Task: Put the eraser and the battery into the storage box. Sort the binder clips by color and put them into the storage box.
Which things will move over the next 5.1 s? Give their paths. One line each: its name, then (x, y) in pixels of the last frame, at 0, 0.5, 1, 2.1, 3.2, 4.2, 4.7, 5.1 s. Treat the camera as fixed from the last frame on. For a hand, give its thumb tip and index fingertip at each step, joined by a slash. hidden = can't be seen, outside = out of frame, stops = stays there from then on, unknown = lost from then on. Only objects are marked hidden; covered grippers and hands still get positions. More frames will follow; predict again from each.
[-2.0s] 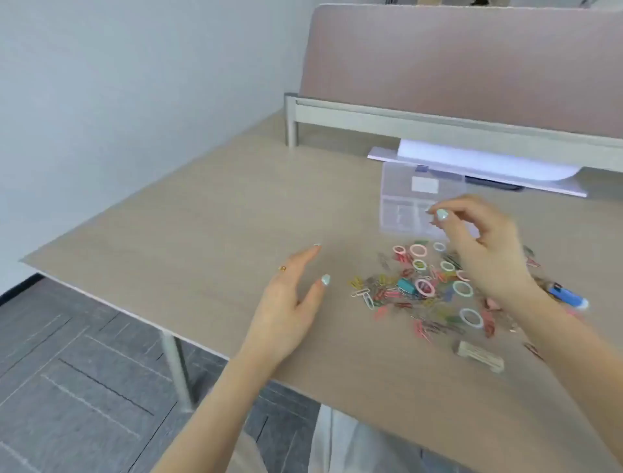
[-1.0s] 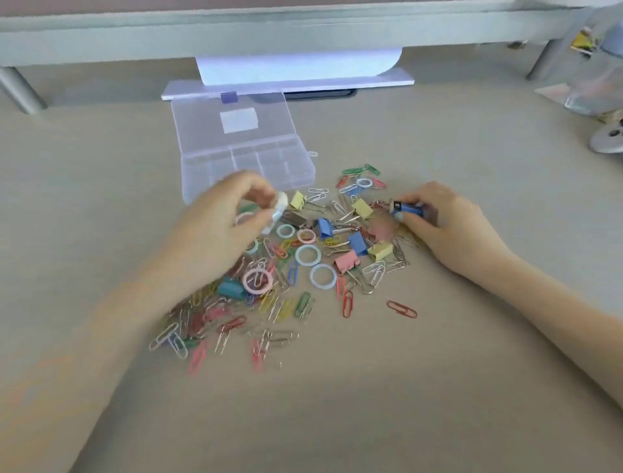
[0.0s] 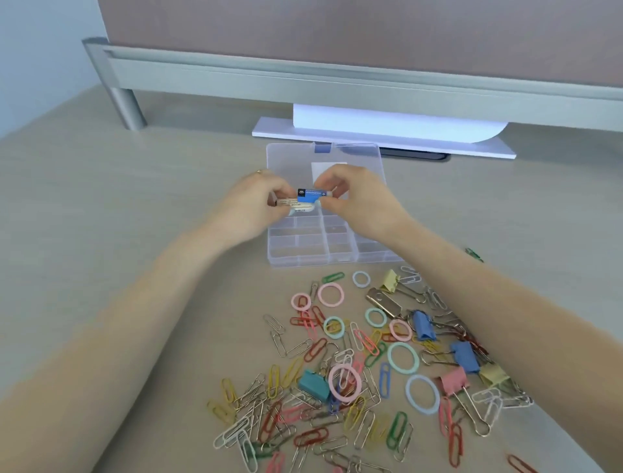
white eraser: (299, 206) (300, 219) (297, 218) hidden hidden hidden (301, 228) (301, 228)
eraser in blue sleeve: (311, 195) (300, 209) (311, 196) hidden hidden hidden (303, 216) (303, 216)
yellow binder clip: (390, 281) (390, 281) (390, 281) (390, 281) (351, 205) (334, 218) stops
yellow binder clip: (470, 309) (470, 309) (470, 309) (470, 309) (455, 221) (386, 215) stops
left hand: (287, 204)/(294, 197) (278, 208)/(286, 204) (286, 208)/(285, 209) (342, 226)/(348, 227) (346, 204)/(350, 205) (330, 211)/(334, 214) (446, 340)/(440, 315) (433, 335)/(445, 317)
right hand: (322, 197)/(315, 189) (316, 206)/(310, 204) (329, 195)/(322, 192) (422, 223)/(410, 226) (455, 228)/(449, 223) (401, 213)/(381, 211) (493, 345)/(473, 331) (481, 372)/(454, 341)

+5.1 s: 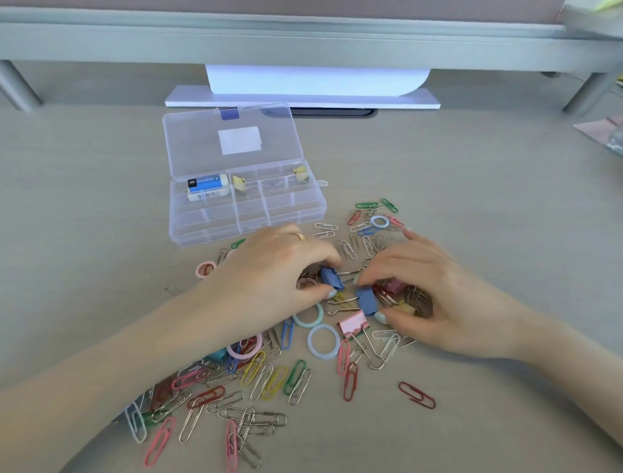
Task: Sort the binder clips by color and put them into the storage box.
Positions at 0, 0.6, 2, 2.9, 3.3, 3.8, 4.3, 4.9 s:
blue binder clip: (331, 279) (330, 277) (271, 199) stops
blue binder clip: (367, 299) (375, 297) (311, 194) (309, 189) stops
yellow binder clip: (403, 309) (403, 309) (403, 309) (403, 314) (401, 314) (380, 246) (264, 147) (251, 180)
pink binder clip: (394, 287) (394, 287) (394, 287) (399, 279) (414, 241) (415, 239) (335, 157) (294, 166)
left hand: (336, 283)/(348, 265) (324, 280)/(337, 267) (263, 191)/(268, 200) (385, 315)/(378, 323) (412, 325)/(418, 306) (385, 257)/(404, 224) (259, 140)/(265, 137) (244, 174)/(258, 175)
right hand: (377, 310)/(352, 286) (382, 305)/(364, 290) (314, 183)/(302, 183) (398, 286)/(397, 269) (411, 254)/(413, 239) (411, 246)/(413, 233) (331, 159)/(334, 152) (293, 160)/(289, 163)

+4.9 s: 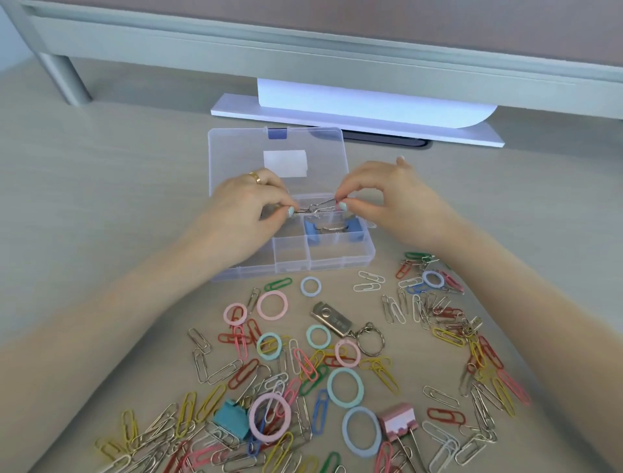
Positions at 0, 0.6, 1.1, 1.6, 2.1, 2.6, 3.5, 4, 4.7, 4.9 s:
teal binder clip: (232, 419) (232, 419) (232, 419) (239, 440) (239, 397) (262, 286) (307, 207) (305, 210) (304, 207) (304, 203)
pink binder clip: (397, 421) (397, 421) (397, 421) (402, 426) (399, 429) (398, 294) (341, 225) stops
left hand: (287, 204)/(300, 206) (285, 215)/(302, 214) (252, 399)/(256, 377) (255, 462)/(248, 407) (244, 415)/(254, 373) (262, 290)/(280, 271) (304, 200)/(313, 196) (297, 201)/(308, 201) (293, 200)/(311, 194) (312, 237)/(325, 230)
right hand: (342, 196)/(337, 200) (348, 247)/(329, 226) (380, 436)/(365, 414) (388, 463)/(373, 436) outside/(367, 431) (395, 319)/(384, 294) (338, 223)/(333, 222) (338, 226)/(326, 207) (353, 224)/(339, 208) (375, 259)/(362, 254)

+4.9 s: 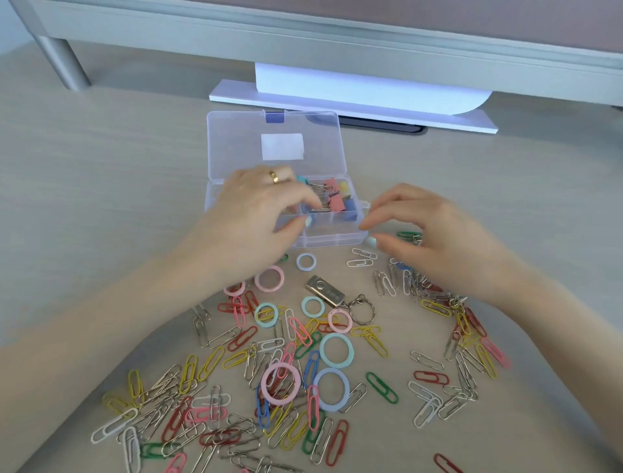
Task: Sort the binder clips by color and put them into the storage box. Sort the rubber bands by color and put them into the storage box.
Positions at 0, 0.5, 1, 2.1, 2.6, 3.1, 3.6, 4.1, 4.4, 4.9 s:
metal USB drive with key ring: (325, 291) (327, 290) (337, 187) hidden (333, 225) stops
small blue rubber ring: (306, 261) (306, 261) (306, 261) (306, 262) (264, 313) (282, 310) (287, 308) (243, 276) (235, 282) (270, 249)
small mint rubber ring: (266, 314) (266, 314) (266, 314) (266, 314) (266, 314) (281, 313) (284, 312) (240, 281) (235, 286) hidden
small pink rubber ring: (234, 288) (234, 288) (234, 288) (234, 288) (234, 288) (234, 288) (234, 288) (234, 288) (236, 287) (268, 255)
left hand: (307, 212)/(320, 207) (326, 291)/(322, 281) (278, 236)/(280, 204) (257, 215)/(268, 205) (228, 191)/(258, 192) (169, 159)/(199, 164) (180, 161)/(209, 165) (192, 164)/(213, 170) stops
right hand: (367, 234)/(355, 229) (335, 299)/(329, 288) (344, 196)/(337, 192) (311, 253)/(317, 262) (270, 297)/(278, 305) (283, 303)/(294, 308) (287, 314)/(297, 316) (245, 282)/(246, 285) (233, 289)/(243, 287) (269, 265)/(272, 262)

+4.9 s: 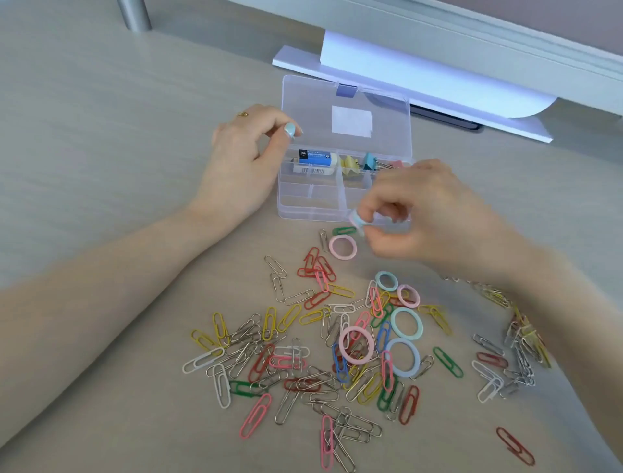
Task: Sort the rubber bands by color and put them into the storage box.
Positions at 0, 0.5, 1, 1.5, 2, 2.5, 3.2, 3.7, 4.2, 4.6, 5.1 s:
small blue rubber ring: (358, 217) (392, 274) (407, 274) (427, 291) (426, 279) (536, 195) (447, 256) (498, 241) (509, 217) (364, 187) (363, 192)
small pink rubber ring: (356, 222) hidden hidden hidden hidden (525, 198) (437, 257) (472, 237) (504, 219) hidden hidden
small mint rubber ring: (386, 281) (386, 281) (386, 281) (384, 286) (380, 283) (405, 242) (433, 261) hidden hidden hidden hidden
small pink rubber ring: (408, 295) (410, 296) (412, 296) (413, 296) (421, 284) (519, 200) (433, 259) hidden hidden hidden hidden
small blue rubber ring: (484, 248) (484, 248) (484, 248) (484, 248) (484, 248) (484, 248) (487, 249) (488, 249) (501, 222) hidden hidden
left hand: (284, 123)/(298, 135) (292, 135)/(301, 143) (393, 250)/(387, 256) (382, 287)/(382, 287) (369, 271)/(359, 279) (408, 233)/(417, 225) (426, 263)/(444, 267) (376, 217)/(399, 209) (367, 170)/(387, 156) (318, 168)/(328, 160) (337, 199)/(353, 184)
right hand: (360, 232)/(360, 230) (396, 283)/(392, 281) (401, 286)/(405, 279) (426, 293)/(419, 298) (419, 292)/(426, 292) (509, 198)/(529, 210) (441, 267)/(447, 273) (487, 248)/(504, 249) (499, 227)/(510, 237) (363, 191)/(368, 197) (356, 195)/(359, 204)

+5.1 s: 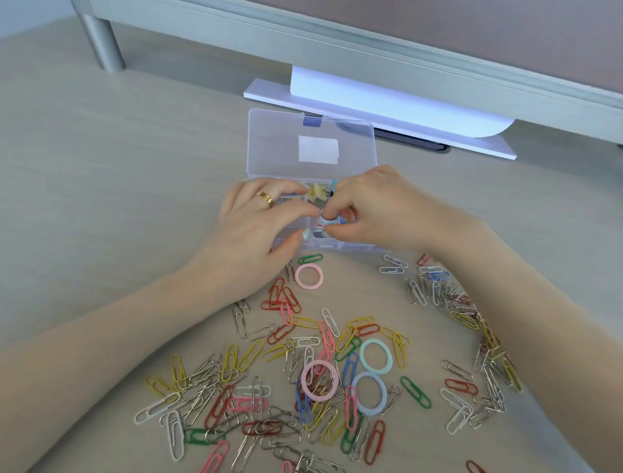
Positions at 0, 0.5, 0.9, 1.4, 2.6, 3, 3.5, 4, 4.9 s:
small blue rubber ring: (329, 218) (327, 231) (327, 231) (327, 231) (327, 231) (327, 231) (327, 231) (327, 231) hidden
medium pink rubber ring: (309, 276) (309, 276) (308, 275) (371, 310) (325, 368) (372, 359) (384, 392) (382, 344) (338, 191)
large pink rubber ring: (319, 380) (319, 380) (319, 380) (319, 380) (322, 373) (368, 364) (380, 396) (378, 348) (335, 194)
large blue rubber ring: (369, 393) (369, 393) (369, 393) (369, 393) (369, 393) (369, 393) (374, 398) (374, 353) (331, 197)
large mint rubber ring: (376, 356) (376, 356) (376, 356) (376, 356) (376, 356) (376, 356) (376, 356) (369, 358) (328, 198)
left hand: (301, 228)/(317, 212) (305, 227)/(316, 228) (298, 223)/(310, 213) (297, 220)/(312, 215) (295, 220)/(312, 218) (294, 220)/(311, 218) (294, 219)/(311, 218) (294, 221)/(313, 218) (303, 223)/(317, 210)
right hand: (321, 222)/(325, 231) (347, 223)/(340, 232) (313, 272)/(318, 288) (367, 319)/(377, 324) (335, 376)/(338, 379) (371, 367)/(379, 372) (388, 395)/(397, 401) (390, 348)/(396, 353) (338, 205)/(343, 201)

